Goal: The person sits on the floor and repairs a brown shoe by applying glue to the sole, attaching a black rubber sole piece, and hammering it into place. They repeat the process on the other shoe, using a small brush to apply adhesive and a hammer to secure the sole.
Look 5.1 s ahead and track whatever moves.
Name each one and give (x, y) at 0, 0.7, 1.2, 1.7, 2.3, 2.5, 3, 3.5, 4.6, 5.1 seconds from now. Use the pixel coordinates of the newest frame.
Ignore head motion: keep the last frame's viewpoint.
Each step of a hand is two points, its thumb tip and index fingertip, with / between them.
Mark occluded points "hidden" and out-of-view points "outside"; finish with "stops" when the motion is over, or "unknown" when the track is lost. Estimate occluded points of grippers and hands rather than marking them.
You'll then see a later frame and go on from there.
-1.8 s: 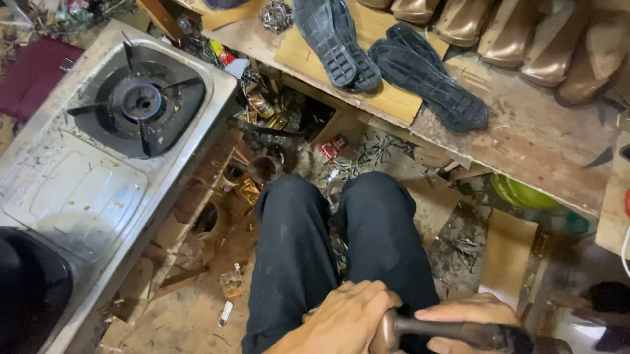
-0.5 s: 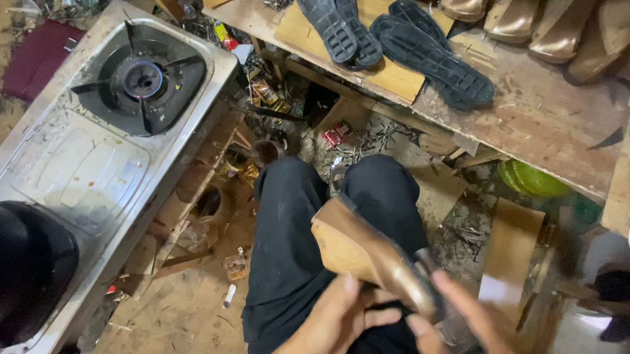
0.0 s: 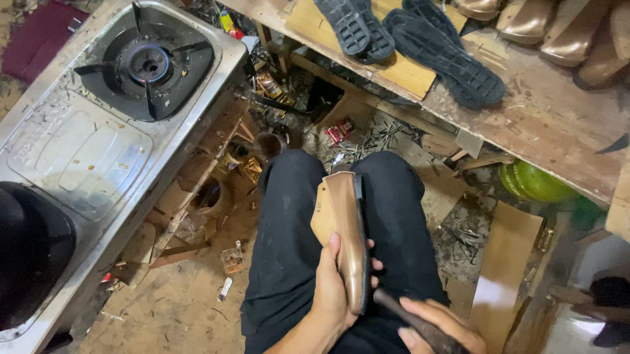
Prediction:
bronze shoe on wooden last with black sole: (343, 239) (340, 239) (339, 247) (345, 246) (342, 254) (342, 248) (349, 236) (336, 218) (340, 302) (336, 254)
hammer with white wrapped handle: (433, 334) (430, 334) (408, 284) (427, 272) (417, 262) (424, 255) (436, 244) (436, 241) (461, 308) (407, 250)
left hand: (331, 235)/(369, 243) (328, 246)/(359, 249) (325, 255)/(359, 262) (325, 251)/(337, 224) (351, 210)/(355, 198) (358, 216)/(357, 205) (363, 235)/(357, 215) (346, 226)/(344, 204) (349, 303)/(346, 292) (272, 233)/(312, 251)
right hand: (407, 332)/(414, 305) (379, 324)/(380, 304) (379, 261)/(375, 255) (404, 254)/(392, 245) (395, 239)/(387, 231) (393, 238)/(390, 235) (403, 239)/(401, 241) (399, 244)/(392, 236) (410, 304)/(400, 272) (374, 283)/(371, 257)

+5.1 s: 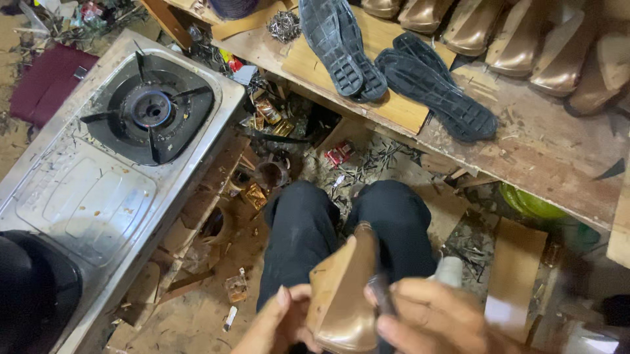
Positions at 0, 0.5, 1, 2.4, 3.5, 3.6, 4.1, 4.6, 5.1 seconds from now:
bronze shoe on wooden last with black sole: (346, 293) (347, 256) (351, 261) (358, 222) (364, 219) (363, 221) (360, 220) stops
hammer with white wrapped handle: (418, 300) (448, 321) (443, 315) (395, 263) (413, 262) (438, 261) (485, 292) (532, 321) (422, 249)
left hand: (283, 276)/(323, 290) (339, 273)/(359, 265) (350, 286)/(354, 269) (322, 216)/(318, 208) (354, 253)/(352, 191) (349, 246)/(349, 187) (345, 250)/(349, 195) stops
right hand: (388, 332)/(384, 309) (417, 319)/(402, 296) (405, 309)/(398, 297) (381, 286)/(381, 247) (402, 285)/(415, 274) (422, 285)/(431, 276) (451, 297)/(453, 272) (487, 306)/(476, 296) (414, 260)/(428, 245)

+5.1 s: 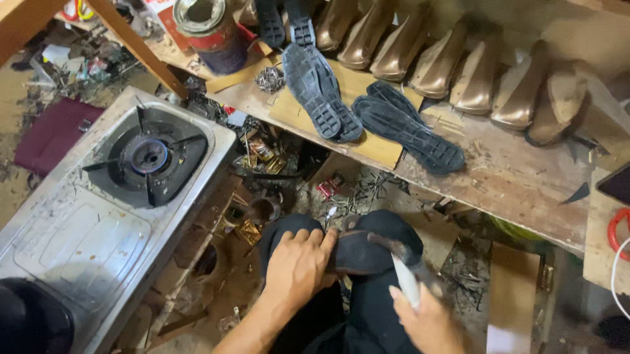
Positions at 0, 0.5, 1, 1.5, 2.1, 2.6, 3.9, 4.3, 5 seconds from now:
bronze shoe on wooden last with black sole: (345, 252) (333, 253) (336, 250) (338, 251) (332, 318) (339, 310) outside outside (329, 339)
hammer with white wrapped handle: (408, 277) (392, 284) (418, 325) (386, 295) (424, 331) (415, 311) (513, 199) stops
left hand: (333, 281)/(332, 230) (316, 286)/(321, 230) (310, 278)/(294, 236) (310, 281)/(296, 238) (346, 301)/(346, 264) (352, 269)/(355, 262) outside/(349, 348) outside outside/(332, 295)
right hand: (404, 289)/(417, 274) (386, 297)/(393, 282) (380, 323)/(376, 296) (381, 300)/(389, 280) (414, 313)/(405, 294) (410, 287)/(397, 283) (439, 257)/(440, 237) outside (399, 293)/(392, 274)

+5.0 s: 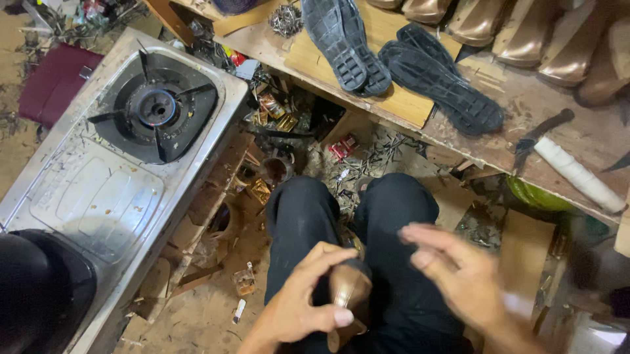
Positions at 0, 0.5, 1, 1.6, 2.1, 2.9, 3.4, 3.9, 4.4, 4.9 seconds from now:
bronze shoe on wooden last with black sole: (348, 300) (355, 278) (356, 278) (355, 270) (357, 274) (356, 269) (370, 281) (340, 247) (366, 225) (366, 226)
hammer with white wrapped handle: (566, 165) (563, 159) (451, 284) (455, 274) (457, 271) (571, 182) stops
left hand: (345, 321)/(352, 257) (353, 238)/(376, 237) (370, 237)/(379, 235) (379, 246)/(382, 244) (374, 238)/(379, 237) (325, 212)/(343, 209) (344, 236)/(356, 230) (264, 209)/(279, 189) (299, 217)/(310, 231) (300, 218)/(315, 234)
right hand: (421, 258)/(415, 238) (548, 168)/(562, 152) (438, 279)/(429, 253) (423, 274)/(437, 289) (435, 257)/(437, 270) (453, 220)/(454, 200) (373, 264)/(376, 246) (407, 298)/(407, 241) (449, 212)/(421, 219) (452, 209)/(422, 221)

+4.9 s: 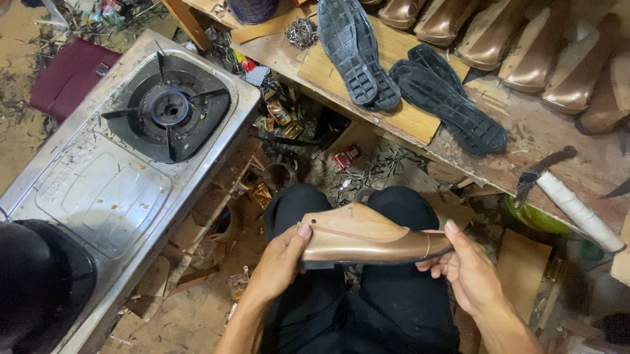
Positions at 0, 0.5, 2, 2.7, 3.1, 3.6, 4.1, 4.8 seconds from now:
bronze shoe on wooden last with black sole: (369, 239) (372, 240) (356, 260) (357, 267) (332, 273) (390, 286) (385, 284) hidden
translucent plastic glue jar: hidden hidden hidden hidden outside outside outside (468, 294)
pink round jar lid: hidden hidden hidden hidden outside outside outside (511, 308)
left hand: (305, 227)/(318, 243) (309, 230)/(319, 245) (350, 291)/(334, 229) (351, 294)/(335, 238) (342, 284)/(341, 241) (403, 305)/(393, 263) (398, 301)/(386, 265) (473, 345)/(473, 250)
right hand: (454, 227)/(423, 237) (456, 225)/(424, 238) (402, 281)/(400, 248) (400, 291)/(399, 258) (433, 301)/(443, 282) outside outside (470, 345)/(502, 272)

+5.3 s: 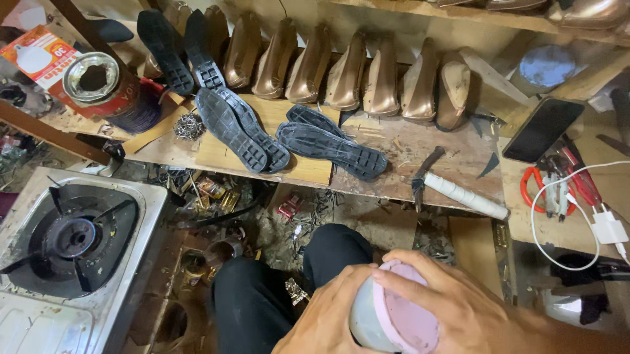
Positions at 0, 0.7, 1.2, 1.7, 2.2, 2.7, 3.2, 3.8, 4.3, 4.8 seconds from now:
translucent plastic glue jar: (379, 313) (366, 303) (328, 289) (328, 322) (423, 188) (462, 156) (482, 159) stops
pink round jar lid: (406, 308) (391, 294) (334, 283) (328, 315) (442, 185) (474, 150) (554, 182) (619, 165) (596, 155) (586, 161)
left hand: (386, 353)/(371, 268) (372, 350)/(363, 259) (301, 260)/(335, 242) (316, 263)/(347, 269) (325, 277)/(336, 254) (345, 300)/(351, 286) (343, 300)/(349, 289) (338, 304)/(345, 292) (341, 303)/(347, 291) (345, 305)/(349, 293)
right hand: (408, 351)/(383, 271) (390, 346)/(366, 258) (327, 326)/(304, 269) (336, 347)/(300, 324) (416, 214)/(428, 162) (450, 169)/(469, 124) (528, 189)/(560, 160) outside/(614, 129) (617, 125)/(598, 121) (491, 163)/(492, 158)

